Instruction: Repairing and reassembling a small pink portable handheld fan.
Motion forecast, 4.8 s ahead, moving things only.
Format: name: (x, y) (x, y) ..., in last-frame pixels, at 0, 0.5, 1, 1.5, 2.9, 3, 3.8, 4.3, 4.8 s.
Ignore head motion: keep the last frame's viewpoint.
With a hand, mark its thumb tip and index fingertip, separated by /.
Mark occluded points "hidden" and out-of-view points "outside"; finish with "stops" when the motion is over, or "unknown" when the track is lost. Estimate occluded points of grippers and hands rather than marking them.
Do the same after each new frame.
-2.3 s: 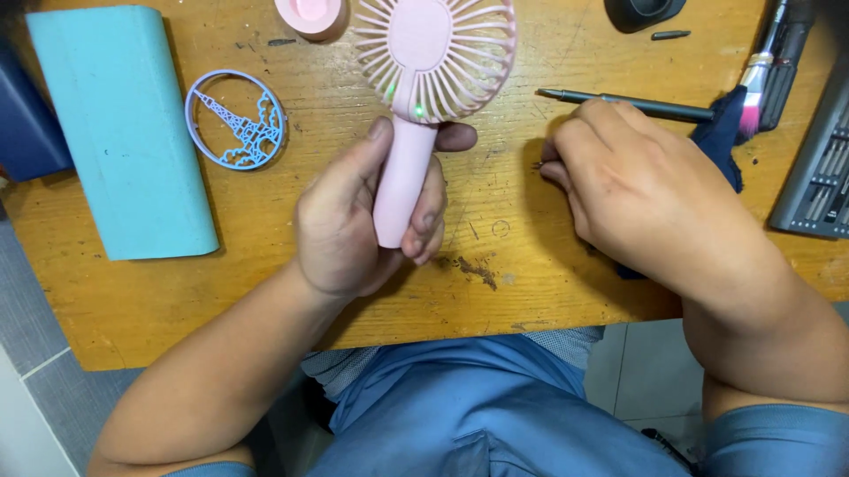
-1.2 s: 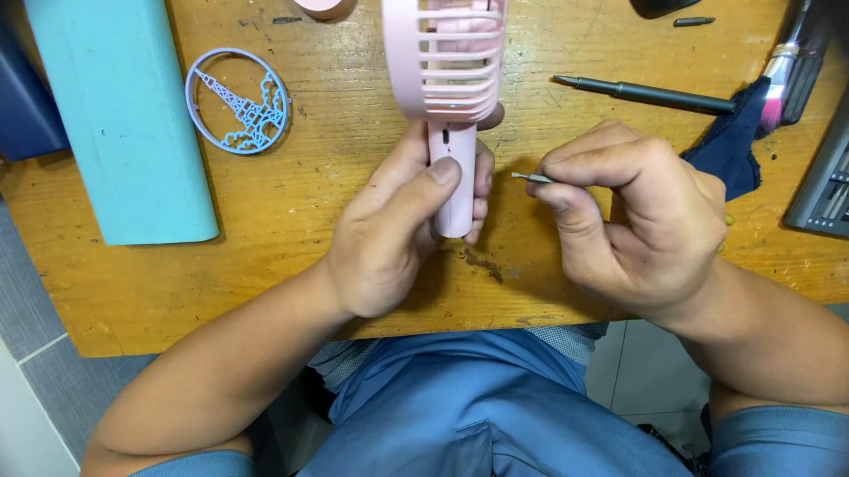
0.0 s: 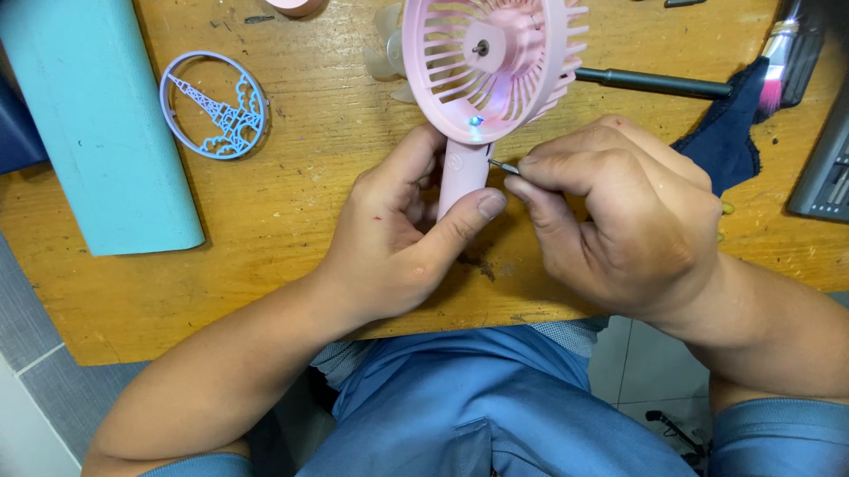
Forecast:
pink handheld fan: (478, 106) (480, 108) (483, 109) (471, 99) (476, 103) (477, 104) (484, 102) (476, 98) (440, 86)
left hand: (491, 208)/(485, 132) (486, 200)/(481, 140) (486, 201)/(482, 147) (481, 207)/(484, 138) (484, 207)/(485, 151) (482, 208)/(485, 163) (487, 207)/(492, 149) (483, 203)/(489, 144) (463, 171)/(465, 123)
right hand: (509, 171)/(536, 174) (507, 171)/(526, 176) (509, 168)/(528, 172) (513, 163)/(536, 160) (512, 172)/(517, 169) (510, 180)/(508, 167) (506, 156)/(537, 169) (501, 170)/(518, 171) (506, 171)/(511, 160)

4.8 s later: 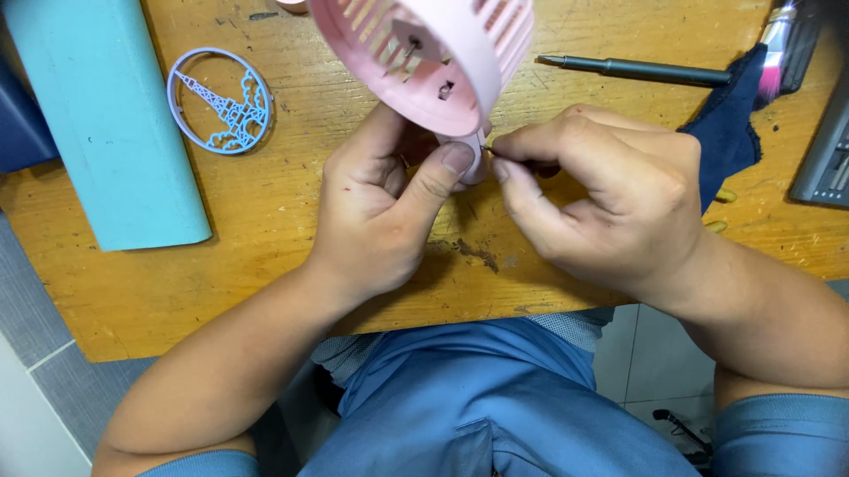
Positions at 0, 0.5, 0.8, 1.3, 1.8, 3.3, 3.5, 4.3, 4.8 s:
pink handheld fan: (438, 73) (463, 130) (463, 145) (413, 100) (370, 105) (334, 44) (364, 59) (339, 72) (336, 72)
small metal screwdriver bit: (492, 151) hidden hidden hidden (478, 151) (502, 154) (499, 196) (512, 166) (514, 157)
left hand: (461, 158)/(464, 109) (450, 174)/(447, 169) (442, 178)/(447, 184) (448, 169)/(438, 146) (457, 165)/(447, 138) (377, 109)/(412, 46) (375, 117)/(436, 69) (440, 158)/(435, 81) (443, 154)/(438, 81)
right hand: (505, 158)/(509, 146) (518, 177)/(492, 106) (507, 186)/(477, 111) (511, 157)/(501, 138) (498, 154)/(517, 162) (505, 168)/(520, 158) (498, 202)/(518, 191) (514, 170)/(537, 181) (518, 172)/(535, 168)

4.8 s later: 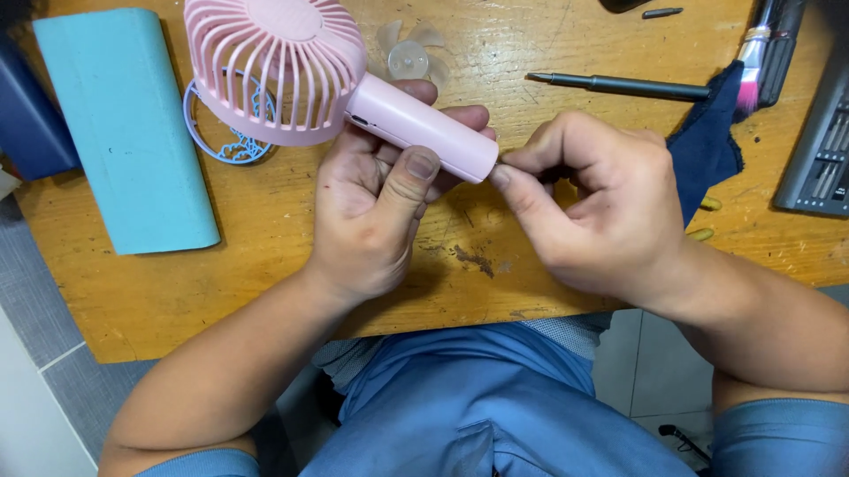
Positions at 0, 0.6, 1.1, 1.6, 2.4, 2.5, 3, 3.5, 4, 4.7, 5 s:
pink handheld fan: (332, 86) (333, 88) (295, 78) (430, 94) (460, 115) (462, 120) (473, 129) (467, 134) (468, 128) (455, 59) (434, 67)
small metal screwdriver bit: (500, 164) (516, 138) (529, 116) (524, 105) (516, 88) stops
left hand: (431, 161)/(428, 94) (437, 159)/(426, 88) (417, 148)/(395, 63) (470, 188)/(472, 141) (472, 215)/(488, 183) (472, 220)/(490, 188) (475, 222)/(489, 204) (476, 218)/(490, 203) (478, 220)/(486, 202) (476, 161)/(480, 114) (464, 161)/(466, 124)
right hand: (504, 179)/(519, 174) (507, 162)/(523, 164) (537, 115)/(552, 113) (487, 202)/(481, 145) (495, 227)/(486, 166) (492, 231)/(487, 172) (495, 241)/(488, 185) (499, 242)/(479, 176) (501, 236)/(478, 173) (494, 186)/(495, 123) (486, 181)/(483, 120)

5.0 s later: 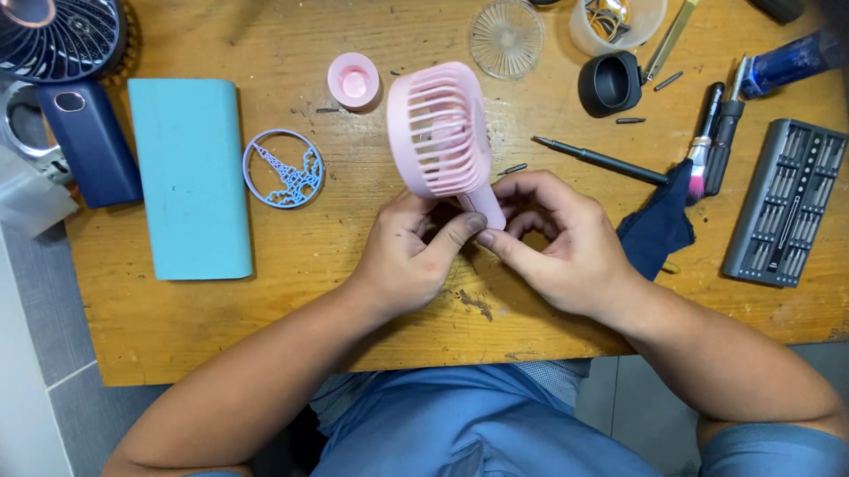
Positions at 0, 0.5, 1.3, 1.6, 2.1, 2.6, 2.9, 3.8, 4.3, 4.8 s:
pink handheld fan: (451, 148) (442, 134) (454, 154) (477, 168) (481, 170) (472, 172) (475, 178) (484, 168) (475, 156) (487, 164)
small metal screwdriver bit: (513, 168) (513, 168) (516, 202) (501, 218) (493, 211) (492, 209) (495, 216) (496, 206) (497, 209) (500, 213)
left hand: (471, 225)/(474, 195) (465, 223)/(471, 180) (409, 171)/(493, 196) (444, 206)/(489, 221) (454, 218)/(489, 226) (469, 231)/(482, 226) (473, 237)/(484, 232) (448, 203)/(490, 207) (442, 191)/(498, 188) (449, 197)/(500, 200)
right hand: (489, 243)/(489, 193) (509, 228)/(502, 185) (524, 214)/(521, 195) (506, 227)/(512, 211) (498, 215)/(506, 210) (500, 211)/(509, 206) (497, 220)/(516, 220) (499, 212)/(517, 213) stops

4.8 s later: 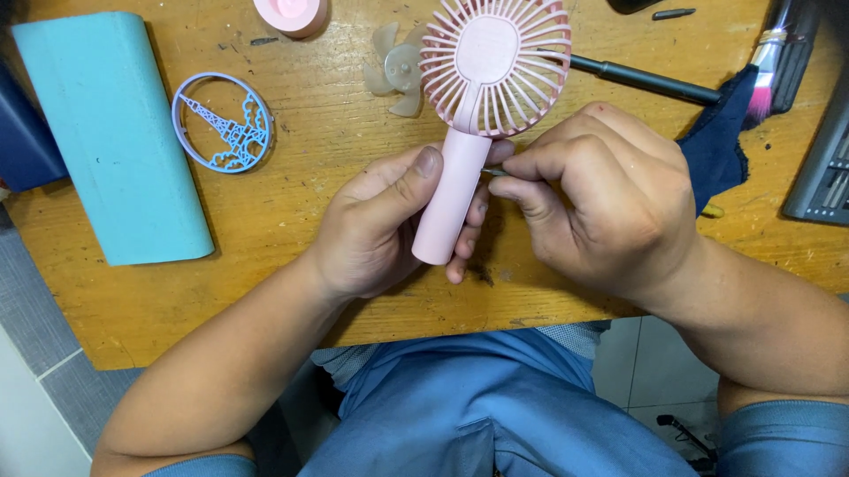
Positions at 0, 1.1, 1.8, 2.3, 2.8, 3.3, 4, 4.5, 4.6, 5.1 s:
pink handheld fan: (478, 106) (454, 93) (455, 93) (476, 100) (475, 102) (467, 98) (453, 95) (479, 102) (476, 101) (391, 72)
small metal screwdriver bit: (495, 171) (494, 168) (488, 160) (491, 166) (487, 167) (479, 156) (485, 159) (492, 165) (491, 163) (529, 125)
left hand: (429, 154)/(498, 152) (488, 203)/(447, 116) (489, 185)/(443, 130) (476, 175)/(441, 142) (473, 174)/(442, 142) (471, 169)/(443, 134) (470, 170)/(433, 140) (474, 171)/(445, 142) (474, 170)/(444, 141) (445, 153)/(412, 91)
right hand: (491, 168)/(519, 171) (500, 168)/(513, 162) (502, 164)/(506, 164) (507, 173)/(503, 168) (507, 171)/(500, 170) (495, 168)/(489, 160) (499, 155)/(498, 151) (506, 162)/(502, 158) (504, 163)/(504, 161) (546, 136)/(552, 131)

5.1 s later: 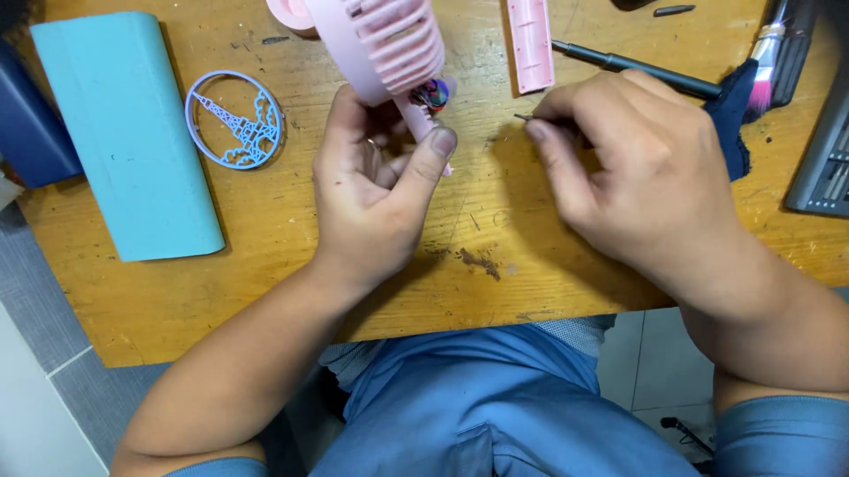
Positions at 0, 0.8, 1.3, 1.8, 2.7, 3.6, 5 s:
pink handheld fan: (391, 66) (418, 69) (418, 64) (444, 79) (494, 97) (467, 98) (419, 96)
purple cylindrical battery: (440, 91) (511, 164) (525, 164) (527, 161) (546, 166) (548, 155) (529, 197)
left hand: (445, 145)/(412, 84) (451, 172)/(454, 94) (421, 139)/(453, 95) (429, 144)/(473, 116) (476, 200)/(483, 125) (472, 179)/(496, 155) (448, 152)/(476, 137)
right hand: (542, 129)/(548, 123) (506, 189)/(505, 120) (528, 190)/(510, 114) (542, 182)/(502, 140) (495, 198)/(531, 167) (498, 155)/(512, 135) (486, 186)/(485, 152)

